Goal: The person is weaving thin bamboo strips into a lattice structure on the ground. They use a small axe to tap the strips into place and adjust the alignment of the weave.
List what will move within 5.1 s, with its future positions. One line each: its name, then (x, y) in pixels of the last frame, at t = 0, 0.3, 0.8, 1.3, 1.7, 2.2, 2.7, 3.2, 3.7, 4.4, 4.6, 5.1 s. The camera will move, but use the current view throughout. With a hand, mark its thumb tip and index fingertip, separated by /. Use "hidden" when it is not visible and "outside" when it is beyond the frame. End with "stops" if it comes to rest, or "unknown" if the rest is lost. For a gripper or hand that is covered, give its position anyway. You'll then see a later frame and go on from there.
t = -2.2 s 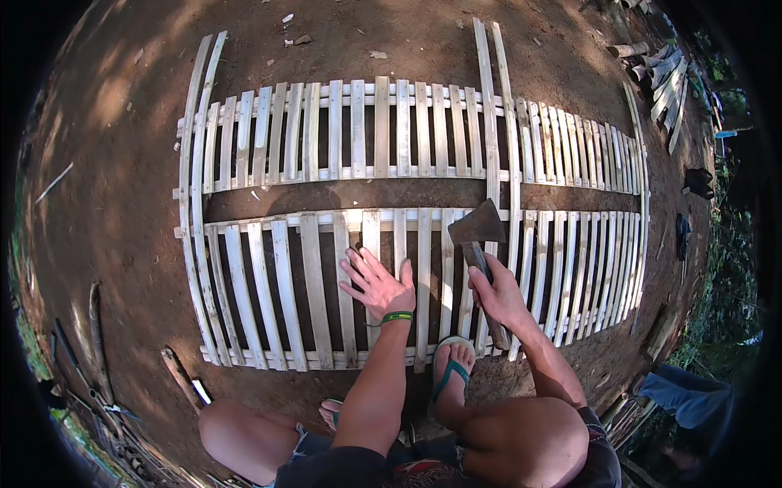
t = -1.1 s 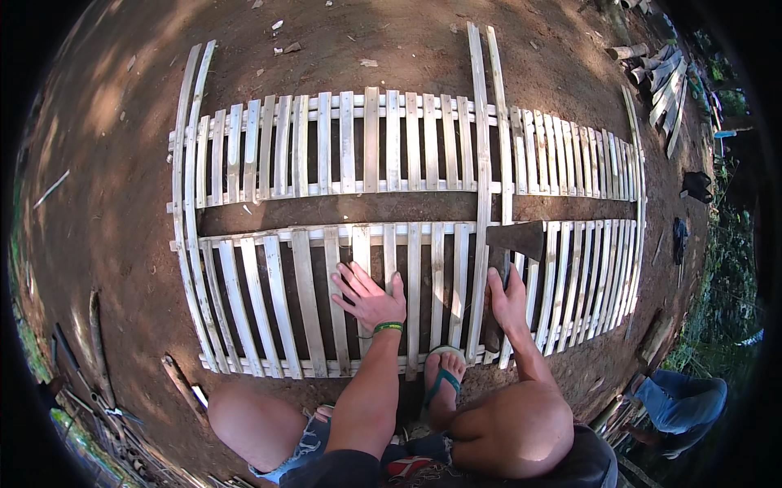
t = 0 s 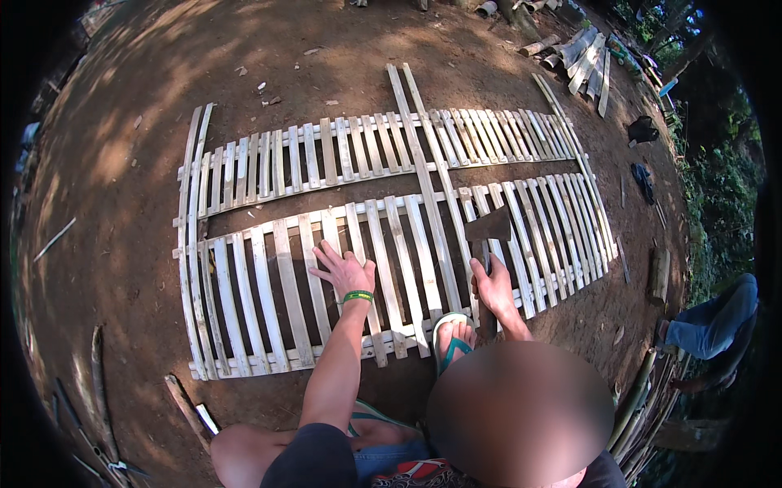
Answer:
small axe: (484, 250) (478, 238) (446, 185) (447, 175) (454, 198) (475, 180) (496, 232) (476, 238) (478, 234) (477, 245) (477, 237) (471, 236)
left hand: (366, 263)/(350, 262) (365, 266)/(348, 266) (368, 269)/(349, 252) (367, 272)/(348, 257) (368, 276)/(350, 255) (367, 273)/(348, 264) (365, 266)/(350, 274) (362, 267)/(352, 271) (355, 263)/(344, 267) (355, 267)/(343, 269) stops
right hand: (474, 259)/(476, 263) (469, 247)/(470, 253) (438, 189)/(442, 201) (437, 181)/(441, 187) (437, 205)/(442, 203) (466, 181)/(463, 190) (485, 238)/(490, 241) (469, 246)/(480, 243) (470, 241)/(478, 231) (472, 253)/(475, 244) (468, 244)/(471, 244) (467, 248)/(470, 237)

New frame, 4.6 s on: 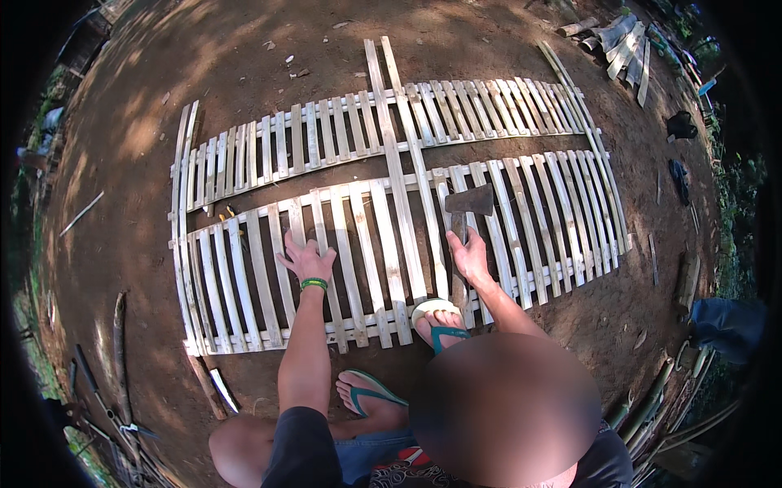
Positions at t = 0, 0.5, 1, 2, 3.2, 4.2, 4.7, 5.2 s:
small axe: (461, 224) (451, 223) (473, 163) (484, 181) (492, 238) (491, 215) (488, 232) (526, 195)
left hand: (330, 252)/(318, 253) (327, 253)/(316, 257) (332, 249)/(319, 252) (333, 256)/(319, 257) (334, 265)/(309, 262) (316, 260)/(302, 256) (312, 267)/(297, 261) (318, 247)/(295, 237)
right hand: (448, 233)/(455, 231) (443, 237)/(452, 224) (461, 170)/(470, 178) (462, 188)/(472, 185) (479, 250)/(487, 246) (481, 232)/(494, 227) (482, 246)/(495, 244) (514, 207)/(514, 210)

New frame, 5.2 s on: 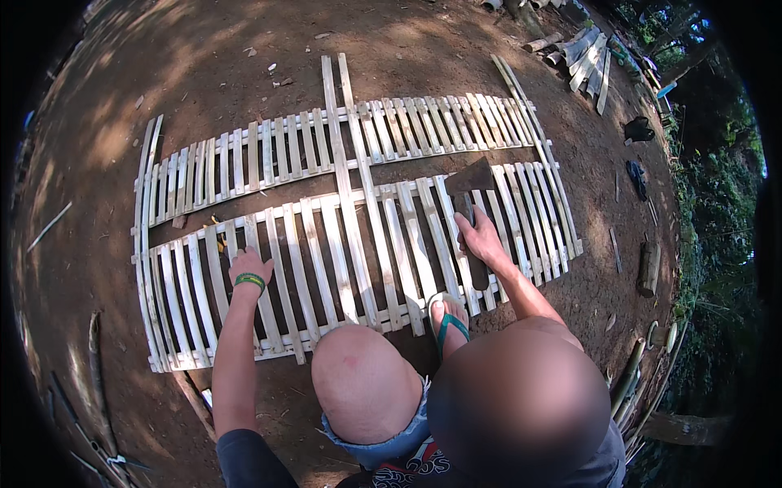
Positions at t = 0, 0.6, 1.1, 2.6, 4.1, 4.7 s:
small axe: (467, 206) (435, 198) (424, 180) (448, 160) (458, 228) (462, 163)
left hand: (270, 264)/(249, 255) (317, 272)/(280, 264) (318, 273)/(282, 264) (317, 272)/(280, 264) (311, 267)/(273, 268) (315, 267)/(280, 266)
right hand: (454, 218)/(456, 221) (434, 218)/(439, 213) (427, 198)/(432, 192) (443, 178)/(451, 181) (449, 238)/(459, 230) (456, 180)/(464, 178)

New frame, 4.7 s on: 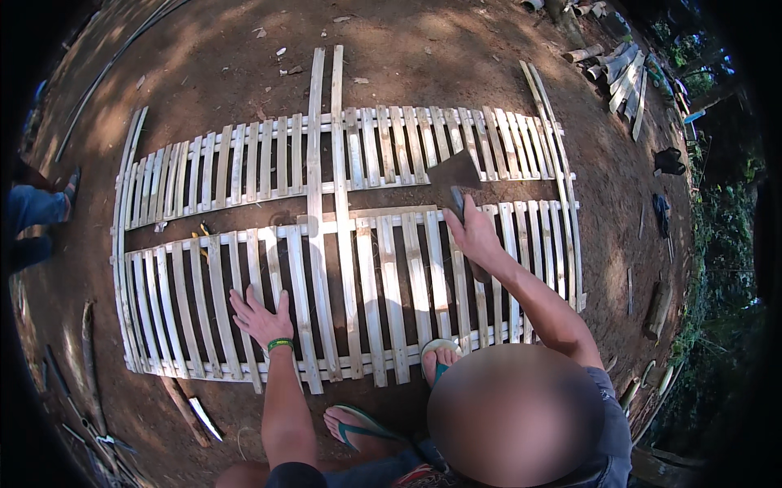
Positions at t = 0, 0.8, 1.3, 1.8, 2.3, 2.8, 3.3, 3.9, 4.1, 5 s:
small axe: (459, 201) (465, 226) (514, 254) (556, 347) (558, 352) stops
left hand: (283, 294)/(247, 287) (280, 295)/(243, 289) (277, 294)/(241, 293) (284, 291)/(248, 292) (288, 291)/(254, 295) (283, 299)/(249, 299) (284, 297)/(251, 297) (283, 282)/(245, 286) (288, 262)/(255, 256) (336, 219)/(304, 210)
right hand: (451, 218)/(462, 215) (450, 237)/(459, 230) (503, 267)/(510, 267) (549, 342)/(564, 342) (304, 256)/(293, 221) (282, 254)/(287, 225) (282, 252)/(291, 211) (427, 278)/(432, 260) (502, 305)/(512, 293) (447, 279)/(459, 270)

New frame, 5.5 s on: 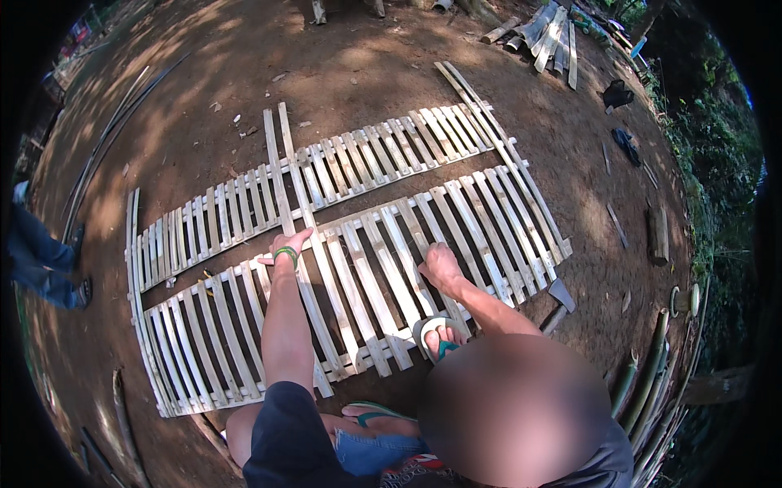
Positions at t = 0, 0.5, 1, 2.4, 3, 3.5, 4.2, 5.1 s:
short flat bamboo piece: (351, 218) (351, 218) (351, 218) (351, 218) (351, 218) (351, 218) (374, 208) (421, 189)
left hand: (313, 231)/(280, 239) (315, 237)/(276, 234) (316, 215)/(305, 215) (364, 219)/(336, 222) (369, 228)/(336, 217) (376, 235)/(352, 220) (394, 267)/(337, 249) (324, 258)/(303, 256)
right hand: (422, 268)/(431, 257) (423, 260)/(431, 254) (425, 261)/(436, 251) (421, 261)/(430, 251) (419, 259)/(428, 250) (420, 262)/(429, 253) (322, 230)/(325, 230) (422, 246)/(437, 234)

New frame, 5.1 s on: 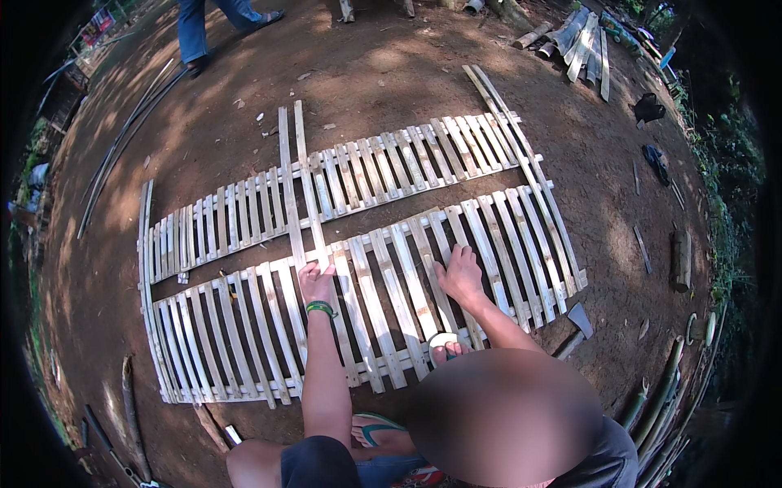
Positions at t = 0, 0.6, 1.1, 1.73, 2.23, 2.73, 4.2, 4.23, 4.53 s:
short flat bamboo piece: (395, 224) (395, 224) (395, 224) (455, 175) (466, 176) (465, 173) hidden hidden hidden
left hand: (332, 267)/(312, 263) (331, 258)/(316, 254) (340, 262)/(319, 256) (384, 277)/(344, 262) (414, 278)/(380, 256) (417, 275)/(391, 262) (402, 273)/(370, 249) (403, 275)/(369, 253) (420, 309)/(382, 292)
right hand: (432, 265)/(449, 253) (443, 267)/(450, 260) (446, 270)/(453, 264) (462, 200)/(470, 199) (452, 193)/(473, 187) (466, 196)/(474, 189) (553, 355)/(576, 351) (557, 353)/(579, 351) (577, 349)/(576, 353)

